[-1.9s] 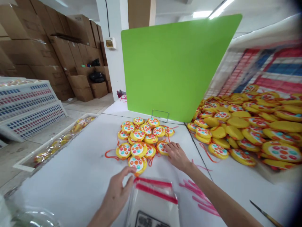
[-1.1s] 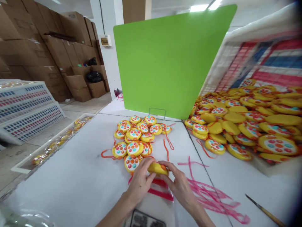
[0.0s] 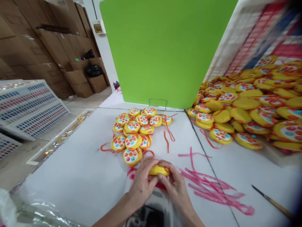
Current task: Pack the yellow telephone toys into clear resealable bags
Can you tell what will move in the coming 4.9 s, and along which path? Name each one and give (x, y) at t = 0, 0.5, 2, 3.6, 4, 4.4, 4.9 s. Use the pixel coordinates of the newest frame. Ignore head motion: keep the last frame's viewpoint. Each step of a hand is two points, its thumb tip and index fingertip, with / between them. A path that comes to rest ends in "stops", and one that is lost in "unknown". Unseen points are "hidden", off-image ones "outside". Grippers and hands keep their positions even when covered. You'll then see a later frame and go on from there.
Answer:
yellow telephone toy: (159, 171) (162, 168) (156, 172) (150, 175) (148, 178) (143, 178) (139, 178)
wooden-handled craft knife: (274, 202) (274, 202) (274, 202) (274, 202) (191, 183) (168, 184) (165, 184)
left hand: (158, 174)/(160, 164) (157, 170)/(162, 161) (152, 170)/(148, 159) (142, 169)/(143, 163) (140, 174)/(139, 165) (136, 178)/(133, 165) (130, 180)/(129, 166)
right hand: (160, 175)/(159, 166) (159, 170)/(160, 164) (165, 175)/(162, 159) unknown

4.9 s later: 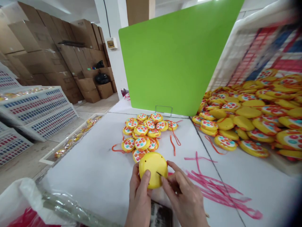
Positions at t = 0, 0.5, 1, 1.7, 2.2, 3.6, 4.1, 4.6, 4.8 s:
yellow telephone toy: (153, 170) (153, 171) (153, 173) (150, 172) (148, 173) (146, 176) (145, 178) (156, 182) (156, 184)
wooden-handled craft knife: (173, 185) (173, 185) (173, 186) (170, 186) (169, 186) (167, 188) (195, 193) (223, 199) (180, 196)
left hand: (147, 169)/(143, 161) (145, 172)/(138, 164) (144, 174)/(139, 167) (142, 173)/(136, 166) (140, 174)/(136, 166) (139, 176)/(136, 167) (140, 174)/(140, 166) (156, 186)/(152, 167) (158, 189)/(152, 169)
right hand: (165, 178)/(168, 186) (166, 178)/(168, 185) (168, 179)/(169, 184) (164, 179)/(167, 189) (162, 178)/(162, 180) (160, 181)/(162, 188) unknown

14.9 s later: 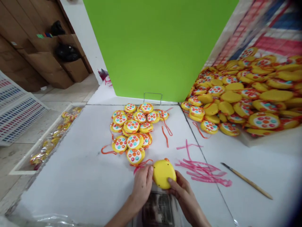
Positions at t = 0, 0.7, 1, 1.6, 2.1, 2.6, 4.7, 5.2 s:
yellow telephone toy: (164, 174) (161, 176) (160, 176) (162, 178) (175, 177) (165, 175) (162, 206) (162, 206)
left hand: (153, 168)/(156, 169) (156, 178)/(153, 165) (157, 178)/(152, 165) (155, 178)/(154, 169) (153, 193)/(157, 193) (157, 193)/(160, 193) (145, 183)/(146, 187) (147, 184)/(146, 187)
right hand: (169, 175)/(166, 170) (166, 179)/(165, 169) (165, 179)/(164, 169) (167, 179)/(164, 171) (181, 180)/(177, 170) (173, 183)/(169, 169) (212, 187)/(213, 187) (154, 159)/(157, 159)

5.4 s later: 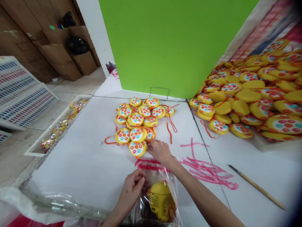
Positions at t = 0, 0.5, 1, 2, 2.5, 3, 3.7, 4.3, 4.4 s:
yellow telephone toy: (151, 122) (151, 122) (151, 122) (151, 122) (151, 122) (151, 122) (157, 160) (161, 159) (168, 136)
pink peel-off seal strip: (151, 161) (177, 157) (177, 155) hidden hidden hidden hidden hidden hidden
left hand: (146, 177)/(146, 179) (146, 177)/(145, 181) (146, 176)/(146, 181) (145, 177)/(145, 179) (142, 182)/(138, 187) unknown
right hand: (150, 147)/(152, 147) (181, 149)/(176, 149) (184, 145)/(182, 149) (169, 174)/(171, 177) (177, 183)/(173, 189) (161, 130)/(154, 125) (162, 165)/(163, 151) (166, 155)/(165, 148) (175, 138)/(171, 133)

